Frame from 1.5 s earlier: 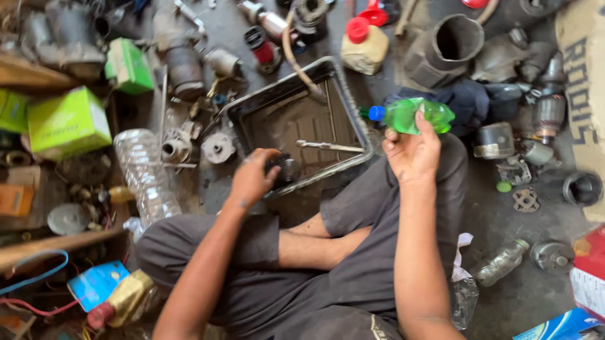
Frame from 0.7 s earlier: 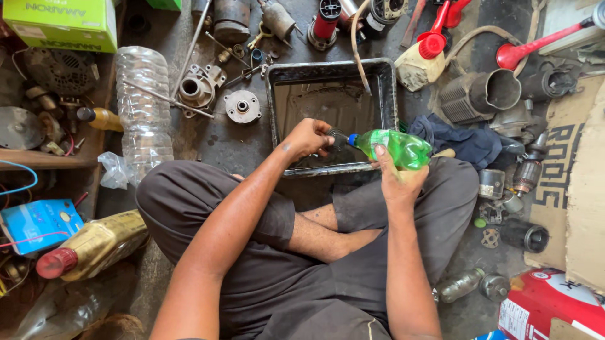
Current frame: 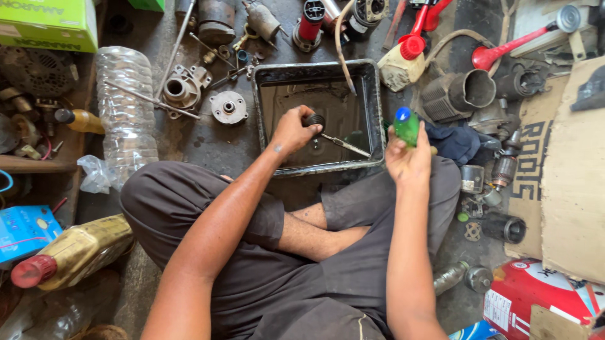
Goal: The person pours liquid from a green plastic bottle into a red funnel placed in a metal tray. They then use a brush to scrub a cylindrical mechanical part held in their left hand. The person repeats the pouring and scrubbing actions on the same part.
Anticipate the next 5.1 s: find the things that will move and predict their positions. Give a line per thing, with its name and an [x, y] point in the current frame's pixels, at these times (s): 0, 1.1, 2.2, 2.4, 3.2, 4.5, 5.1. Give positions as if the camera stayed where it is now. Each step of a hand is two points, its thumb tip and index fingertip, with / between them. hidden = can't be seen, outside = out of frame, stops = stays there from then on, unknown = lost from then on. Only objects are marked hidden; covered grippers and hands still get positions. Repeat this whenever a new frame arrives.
green plastic bottle with blue cap: [406, 128] [411, 100] stops
small brush with pale handle: [345, 145] [345, 145] [324, 146] [324, 154] [323, 163] [307, 141] [301, 139]
black cylindrical coiled metal part: [314, 122] [302, 107] [294, 110] [295, 110] [297, 106] [310, 137] [306, 131]
left hand: [320, 127]/[313, 118] [312, 112]/[301, 109] [306, 115]/[295, 112] [305, 115]/[295, 115] [290, 86]/[308, 101] [285, 112]/[317, 118] [268, 107]/[306, 119]
right hand: [422, 123]/[404, 122] [403, 120]/[404, 119] [353, 145]/[356, 137] [359, 151]/[364, 142] [362, 155]/[367, 149] [322, 153]/[322, 147] [322, 155]/[323, 150]

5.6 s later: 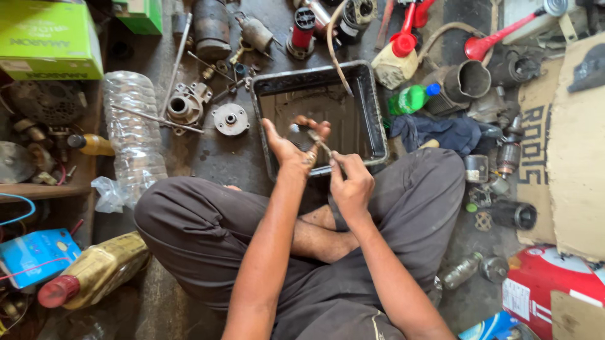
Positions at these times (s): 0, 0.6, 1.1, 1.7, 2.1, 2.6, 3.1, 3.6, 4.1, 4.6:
small brush with pale handle: [327, 150] [328, 148] [321, 155] [325, 154] [334, 156] [351, 149] [345, 145] [335, 147] [334, 142] [336, 151]
black cylindrical coiled metal part: [302, 137] [310, 139] [315, 140] [313, 134] [307, 135] [305, 131] [300, 130] [313, 137] [313, 136] [308, 129]
left hand: [261, 119]/[301, 122] [277, 112]/[327, 130] [276, 117]/[326, 130] [270, 112]/[315, 123] [266, 109]/[306, 124] [289, 103]/[312, 110] [282, 107]/[307, 104] [281, 111]/[323, 112] [277, 112]/[323, 117] [274, 113]/[310, 116]
right hand: [329, 164]/[329, 160] [332, 159]/[332, 155] [329, 161]/[328, 156] [332, 164]/[331, 158] [338, 167]/[338, 161] [354, 155]/[355, 150] [345, 152]/[346, 147] [335, 154]/[336, 154] [337, 153]/[338, 149] [343, 160]/[343, 156]

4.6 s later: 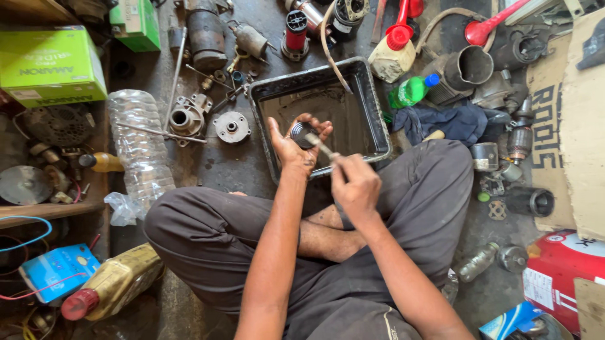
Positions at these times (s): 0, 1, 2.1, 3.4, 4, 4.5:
small brush with pale handle: [330, 154] [325, 149] [345, 155] [326, 151] [327, 149] [344, 146]
black cylindrical coiled metal part: [303, 134] [312, 137] [299, 137] [306, 142] [304, 137] [312, 124]
left hand: [268, 121]/[304, 120] [272, 115]/[314, 121] [262, 118]/[301, 120] [265, 118]/[313, 121] [269, 116]/[304, 125] [317, 120]/[309, 119]
right hand: [338, 162]/[337, 158] [330, 160]/[331, 156] [349, 161]/[351, 157] [330, 158]/[329, 156] [330, 161]/[329, 157] [343, 148]/[347, 146]

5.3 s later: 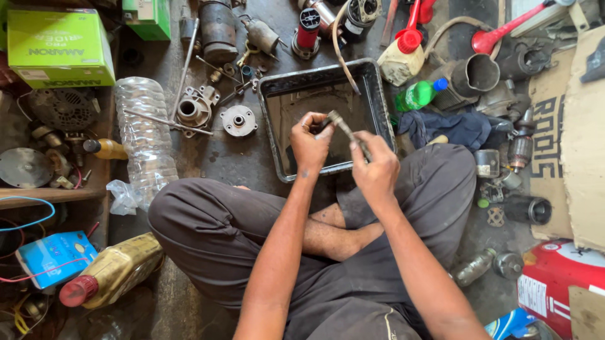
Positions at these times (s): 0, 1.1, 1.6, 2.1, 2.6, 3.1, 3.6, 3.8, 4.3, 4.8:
small brush with pale handle: [352, 136] [355, 143] [353, 132] [358, 133] [365, 129] [360, 129] [362, 145] [357, 143] [361, 129] [355, 137]
black cylindrical coiled metal part: [320, 126] [327, 123] [325, 125] [327, 125] [329, 122] [331, 124] [329, 121] [326, 115] [332, 122] [331, 120]
right hand: [352, 141]/[354, 132] [357, 144]/[356, 138] [354, 141]/[355, 133] [364, 143]/[366, 136] [366, 138]/[369, 130] [361, 139]/[362, 131] [361, 147]/[362, 144] [358, 145]/[359, 138] [364, 137]/[367, 130] [362, 143]/[364, 134]

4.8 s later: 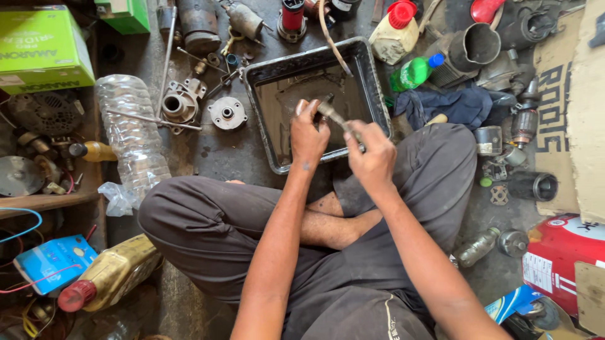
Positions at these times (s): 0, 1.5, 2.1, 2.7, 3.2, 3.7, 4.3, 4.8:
small brush with pale handle: [345, 127] [366, 131] [360, 118] [349, 127] [369, 114] [362, 115] [333, 136] [362, 230]
black cylindrical coiled metal part: [321, 110] [325, 115] [328, 114] [325, 116] [330, 111] [325, 103] [315, 125] [305, 203]
left hand: [328, 113]/[322, 107] [333, 120]/[328, 110] [335, 116]/[326, 109] [332, 119]/[325, 110] [337, 110]/[330, 113] [330, 108]/[327, 96] [329, 131]/[324, 114] [297, 190]/[303, 192]
right hand: [353, 131]/[354, 123] [365, 133]/[366, 128] [363, 128]/[366, 120] [354, 133]/[356, 127] [364, 122]/[365, 118] [360, 125]/[364, 116] [345, 142]/[345, 132] [373, 197]/[384, 181]

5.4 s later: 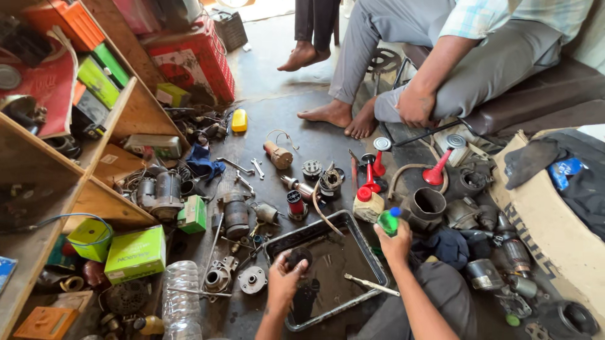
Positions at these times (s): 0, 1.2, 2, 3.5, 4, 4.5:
green plastic bottle with blue cap: [389, 223] [328, 216] [326, 212] [343, 212] [355, 214] [355, 213]
black cylindrical coiled metal part: [299, 258] [325, 161] [331, 155] stops
left hand: [306, 261]/[302, 252] [317, 150]/[326, 152] [323, 147]/[327, 148] [325, 151]/[330, 150] [333, 167]/[329, 148] [334, 168]/[330, 148]
right hand: [375, 225]/[390, 216] [346, 196]/[328, 208] [343, 193]/[325, 205] [346, 197]/[330, 209] [356, 200]/[340, 210] [356, 199]/[340, 209]

